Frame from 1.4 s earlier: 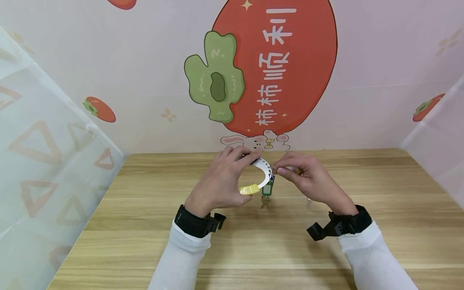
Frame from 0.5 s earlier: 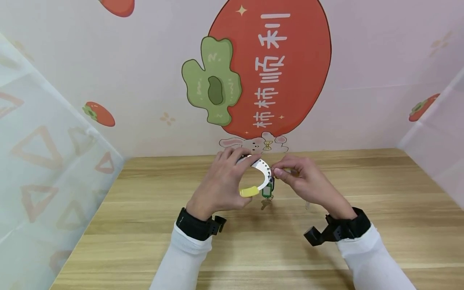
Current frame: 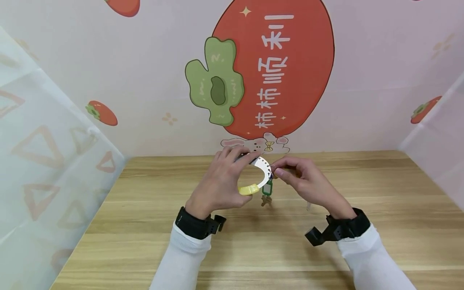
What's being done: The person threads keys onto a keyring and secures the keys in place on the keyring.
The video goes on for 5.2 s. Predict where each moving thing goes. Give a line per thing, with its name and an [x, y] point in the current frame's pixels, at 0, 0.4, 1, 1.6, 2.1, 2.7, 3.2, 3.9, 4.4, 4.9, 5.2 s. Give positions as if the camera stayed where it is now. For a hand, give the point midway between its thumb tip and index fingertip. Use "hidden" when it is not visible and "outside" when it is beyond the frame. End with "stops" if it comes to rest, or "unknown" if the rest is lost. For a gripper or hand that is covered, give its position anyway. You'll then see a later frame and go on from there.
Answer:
key with yellow tag: hidden hidden hidden hidden [298, 192] [291, 185] hidden hidden hidden hidden hidden

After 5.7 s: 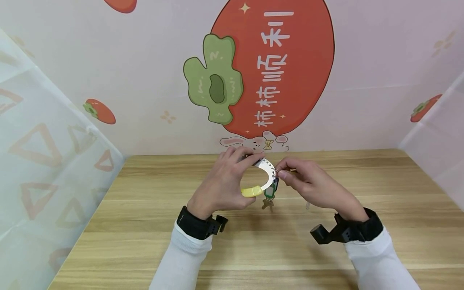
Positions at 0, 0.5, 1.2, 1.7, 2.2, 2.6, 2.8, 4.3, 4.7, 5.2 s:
right hand: [275, 179] [275, 180] [274, 178] [273, 176] [271, 175] [269, 173] [269, 172] [271, 169] [270, 169] [273, 172]

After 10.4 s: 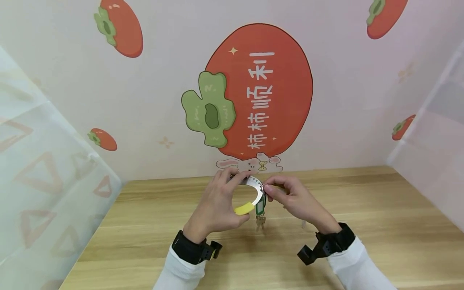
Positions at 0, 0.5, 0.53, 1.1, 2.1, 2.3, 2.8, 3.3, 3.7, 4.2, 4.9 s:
key with yellow tag: hidden [281, 194] [282, 194] hidden [282, 194] [282, 192] [283, 196] [283, 201] stops

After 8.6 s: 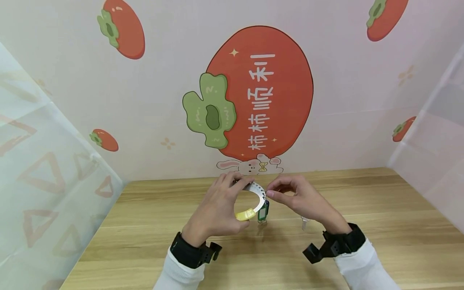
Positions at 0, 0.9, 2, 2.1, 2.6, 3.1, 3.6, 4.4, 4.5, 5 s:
right hand: [264, 196] [267, 196] [267, 198] [267, 198] [267, 198] [265, 197] [265, 195] [289, 187] [291, 188] [297, 193]

